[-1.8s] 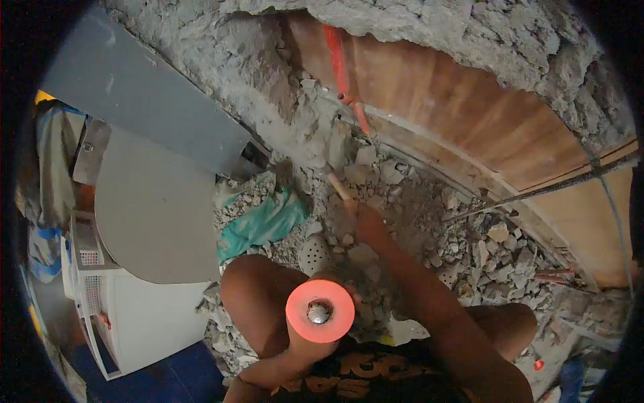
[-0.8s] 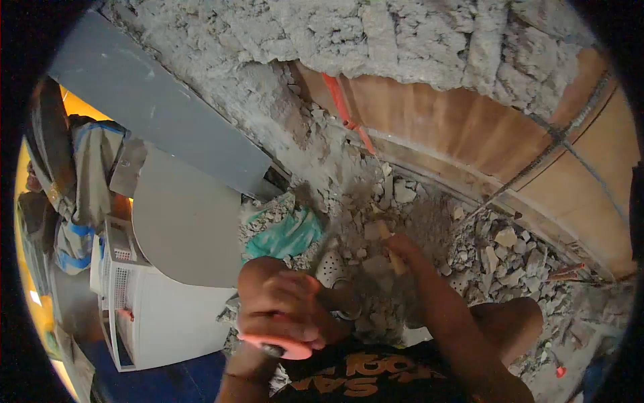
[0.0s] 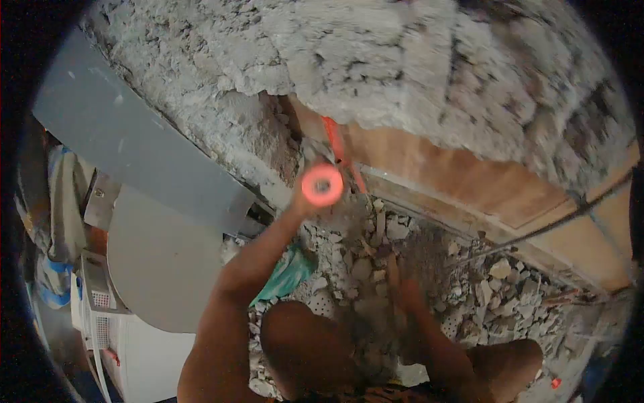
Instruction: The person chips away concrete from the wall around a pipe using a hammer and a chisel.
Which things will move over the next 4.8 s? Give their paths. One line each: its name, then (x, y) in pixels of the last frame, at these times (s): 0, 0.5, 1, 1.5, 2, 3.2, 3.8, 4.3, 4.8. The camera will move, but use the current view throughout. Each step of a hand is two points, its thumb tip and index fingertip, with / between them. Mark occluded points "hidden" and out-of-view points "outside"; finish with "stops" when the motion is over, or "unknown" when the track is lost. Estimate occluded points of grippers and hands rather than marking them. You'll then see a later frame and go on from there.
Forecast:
chisel with orange hand guard: (322, 185) (318, 175) (325, 246) (326, 211) (326, 202) (322, 182) (311, 191) (338, 233) (329, 206)
claw hammer with wooden handle: (393, 270) (391, 274) (390, 277) (377, 263) (408, 268) (444, 291) (373, 256) (379, 253) (428, 306)
left hand: (336, 191)/(332, 175) (327, 190)/(332, 176) (330, 251)/(337, 241) (328, 214)/(338, 202) (329, 206)/(335, 187) (331, 187)/(327, 168) (321, 196)/(319, 177) (342, 233)/(348, 224) (334, 209)/(340, 194)
right hand: (391, 286)/(401, 270) (390, 292)/(397, 288) (388, 291)/(392, 287) (372, 287)/(381, 283) (371, 269)/(377, 267) (365, 265)/(367, 262) (346, 260)/(353, 256) (369, 267)/(375, 269) (377, 269)/(375, 273)

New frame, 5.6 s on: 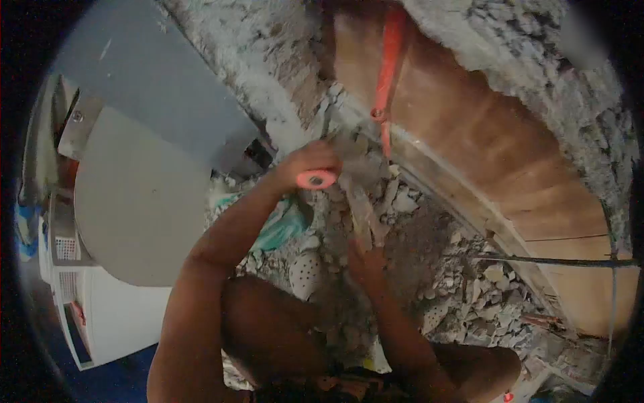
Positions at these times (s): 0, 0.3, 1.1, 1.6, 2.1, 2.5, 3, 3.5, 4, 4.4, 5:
chisel with orange hand guard: (316, 179) (341, 193) (371, 214) (348, 194) (355, 177) (342, 168) (340, 173) (338, 169) (339, 169) (340, 169) (332, 169)
claw hammer with wooden handle: (363, 230) (385, 234) (428, 227) (408, 230) (415, 256) (367, 228) (349, 244) (335, 253) (335, 289) (329, 297) (354, 222)
left hand: (329, 186)/(338, 170) (346, 195)/(356, 185) (370, 218)/(388, 203) (350, 198)/(363, 186) (356, 185)/(368, 167) (352, 183)/(362, 161) (348, 186)/(357, 168) (348, 184)/(357, 167) (351, 179)/(359, 161) (354, 173)/(360, 161) (343, 181)/(353, 161)
right hand: (348, 249)/(354, 243) (370, 245)/(375, 247) (410, 236)/(410, 242) (393, 241)/(395, 248) (385, 244)/(386, 248) (361, 251)/(369, 248) (350, 258)/(360, 250) (342, 264)/(350, 249) (343, 272)/(348, 256) (341, 271)/(347, 252) (357, 244)/(364, 233)

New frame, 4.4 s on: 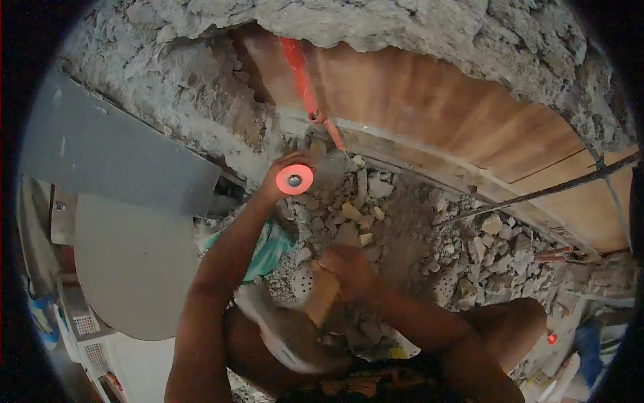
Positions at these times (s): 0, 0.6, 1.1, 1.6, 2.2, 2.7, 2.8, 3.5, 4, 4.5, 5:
chisel with orange hand guard: (294, 179) (288, 182) (286, 183) (288, 184) (290, 186) (330, 201) (330, 200) (314, 189) (332, 216) (343, 194) (329, 233)
claw hammer with wooden handle: (319, 300) (328, 223) (316, 233) (312, 234) (345, 250) (389, 226) (397, 225) (376, 230) (397, 220) (393, 215) (397, 214)
left hand: (308, 179)/(310, 165) (302, 189)/(304, 168) (300, 190)/(303, 170) (298, 186)/(303, 166) (302, 190)/(304, 172) (323, 198)/(332, 189) (323, 192)/(330, 182) (323, 197)/(325, 189) (331, 225)/(340, 207) (341, 200)/(350, 187) (331, 236)/(337, 226)
right hand: (323, 273)/(322, 254) (337, 243)/(341, 231) (334, 256)/(338, 244) (330, 259)/(333, 245) (346, 264)/(354, 253) (380, 241)/(383, 240) (388, 237)/(391, 240) (369, 244)/(376, 236) (389, 231)/(395, 235) (381, 233)/(386, 237) (385, 228)/(390, 235)

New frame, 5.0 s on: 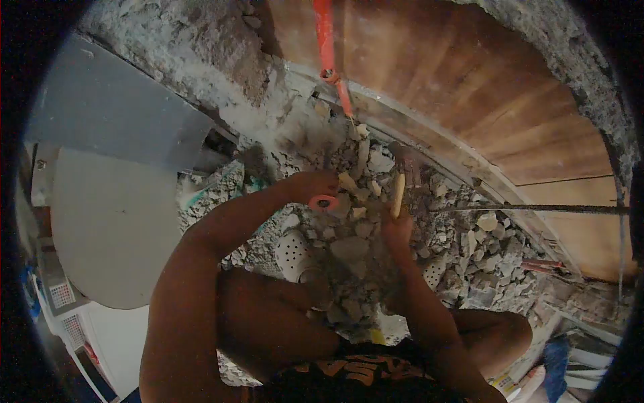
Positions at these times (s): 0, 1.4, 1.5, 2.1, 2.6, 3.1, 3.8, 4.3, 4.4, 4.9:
chisel with orange hand guard: (323, 203) (335, 186) (333, 182) (332, 185) (347, 173) (350, 174) (326, 176) (334, 195) (344, 192) (333, 182)
claw hammer with wooden handle: (399, 193) (383, 193) (381, 193) (394, 194) (370, 230) (369, 228) (382, 234) (377, 209) (377, 208) (384, 195)
left hand: (324, 206)/(333, 196) (334, 192)/(345, 176) (333, 192)/(345, 175) (334, 192)/(345, 181) (349, 185)/(357, 168) (349, 182)/(357, 166) (332, 185)/(339, 173) (340, 198)/(347, 184) (347, 195)/(353, 181) (333, 190)/(344, 173)
right hand: (385, 206)/(388, 214) (383, 208)/(378, 224) (381, 209)/(376, 226) (390, 211)/(381, 221) (367, 242)/(367, 237) (364, 241)/(369, 231) (373, 239)/(376, 245) (379, 220)/(376, 231) (379, 219)/(377, 231) (385, 212)/(379, 227)

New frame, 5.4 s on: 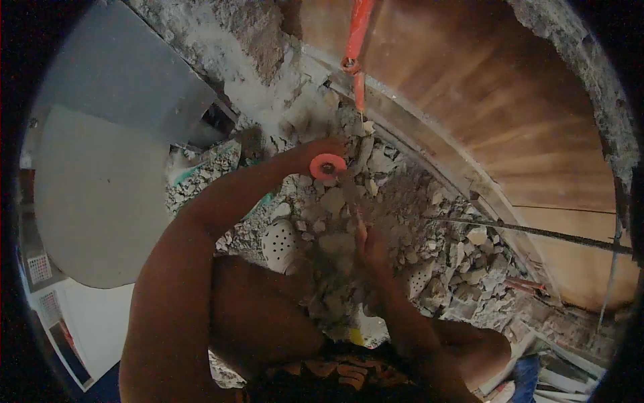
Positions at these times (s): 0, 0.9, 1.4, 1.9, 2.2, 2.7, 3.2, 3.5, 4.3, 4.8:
chisel with orange hand guard: (327, 166) (331, 163) (331, 160) (330, 159) (324, 161) (326, 155) (313, 121) (314, 99) (317, 169) (346, 167)
claw hammer with wooden handle: (360, 222) (359, 253) (353, 223) (354, 216) (361, 217) (349, 215) (379, 194) (395, 193) (403, 189) (403, 214)
left hand: (331, 178)/(342, 166) (331, 175)/(340, 164) (329, 172)/(340, 158) (329, 172)/(342, 155) (327, 173)/(342, 156) (320, 173)/(334, 160) (327, 130)/(320, 119) (327, 101)/(323, 96) (325, 165)/(333, 146) (347, 166)/(358, 153)
right hand: (353, 239)/(359, 228) (356, 240)/(354, 228) (364, 235)/(359, 223) (358, 232)/(363, 224) (351, 232)/(354, 229) (346, 221)/(355, 213) (379, 210)/(374, 215) (391, 210)/(380, 223) (397, 203)/(384, 219) (387, 220)/(375, 229)

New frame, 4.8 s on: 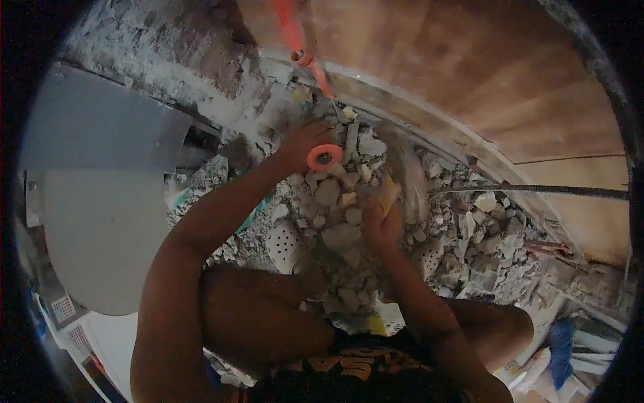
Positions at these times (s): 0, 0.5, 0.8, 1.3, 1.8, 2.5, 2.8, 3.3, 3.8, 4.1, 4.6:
chisel with orange hand guard: (324, 157) (332, 151) (334, 137) (336, 136) (335, 137) (333, 135) (334, 134) (333, 134) (335, 137) (336, 138) (339, 142)
claw hammer with wooden handle: (390, 193) (397, 202) (359, 195) (406, 233) (456, 286) (418, 232) (426, 214) (377, 193) (367, 195) (458, 262) (427, 238)
left hand: (325, 156)/(332, 142) (333, 157)/(339, 142) (337, 143)/(339, 127) (334, 150)/(342, 131) (332, 147)/(340, 129) (331, 146)/(336, 128) (330, 144)/(334, 129) (332, 145)/(337, 130) (333, 155)/(341, 142) (331, 148)/(335, 127) (334, 151)/(339, 131)
right hand: (374, 202)/(365, 214) (359, 206)/(368, 204) (356, 212)/(365, 210) (370, 212)/(377, 207) (380, 220)/(385, 214) (385, 220)/(389, 214) (385, 211)/(388, 207) (366, 209)/(369, 207) (367, 209)/(369, 207) (376, 210)/(375, 210) (364, 214)/(366, 211)

